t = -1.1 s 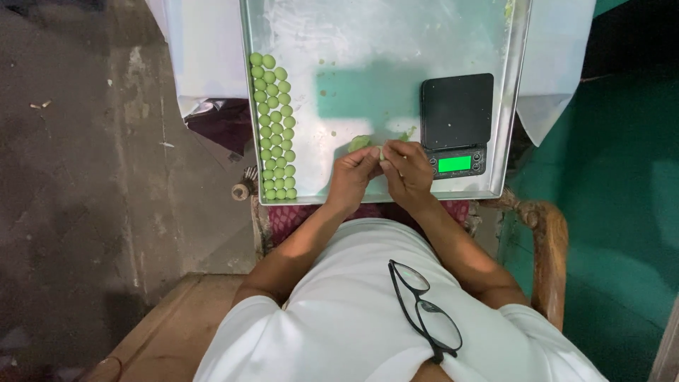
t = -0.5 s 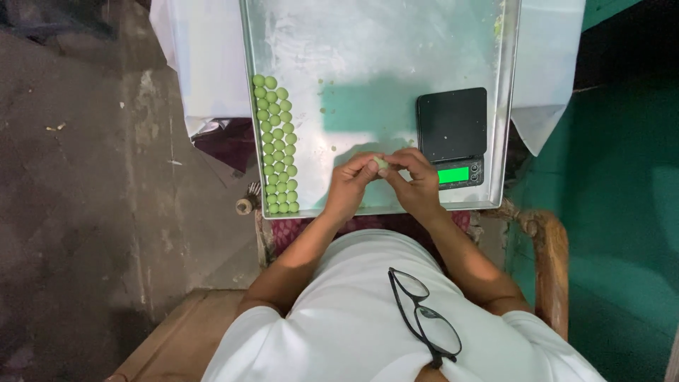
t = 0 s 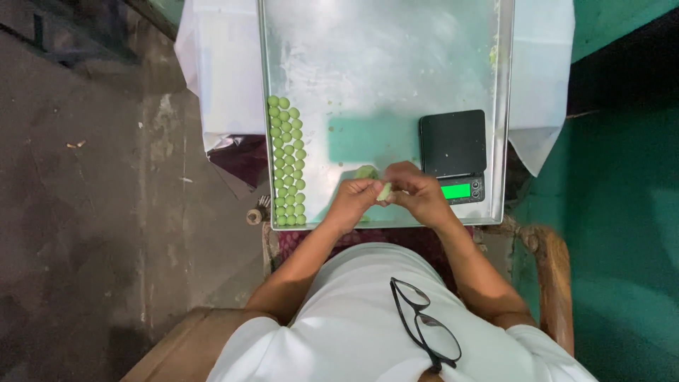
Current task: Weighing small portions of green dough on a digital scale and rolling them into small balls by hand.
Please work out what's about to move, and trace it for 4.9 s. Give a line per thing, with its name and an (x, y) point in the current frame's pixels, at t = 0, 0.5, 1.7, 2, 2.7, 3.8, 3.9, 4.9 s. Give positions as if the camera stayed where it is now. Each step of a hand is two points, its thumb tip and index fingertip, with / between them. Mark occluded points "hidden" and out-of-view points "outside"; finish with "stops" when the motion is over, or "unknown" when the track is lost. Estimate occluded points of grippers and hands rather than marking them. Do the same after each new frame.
small piece of green dough: (384, 192) (384, 183) (378, 213) (377, 218) (383, 246) (377, 241) (374, 238) (371, 254)
left hand: (381, 180)/(387, 188) (378, 176)/(392, 180) (370, 213)/(386, 211) (373, 220)/(382, 217) (378, 242)/(390, 238) (379, 253)/(389, 231) (372, 242)/(386, 236) (368, 241)/(383, 252)
right hand: (384, 197)/(383, 177) (383, 189)/(387, 175) (378, 212)/(378, 204) (375, 220)/(376, 206) (375, 250)/(374, 237) (378, 235)/(378, 227) (373, 238)/(375, 228) (367, 256)/(370, 243)

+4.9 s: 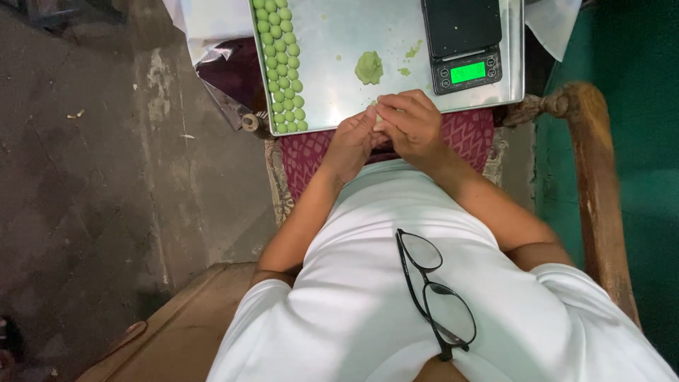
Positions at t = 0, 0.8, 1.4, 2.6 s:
left hand: (373, 103)/(391, 118) (374, 97)/(391, 129) (366, 101)/(385, 90) (380, 106)/(378, 54)
right hand: (373, 123)/(376, 106) (372, 126)/(372, 107) (367, 131)/(367, 119) (397, 74)/(394, 19)

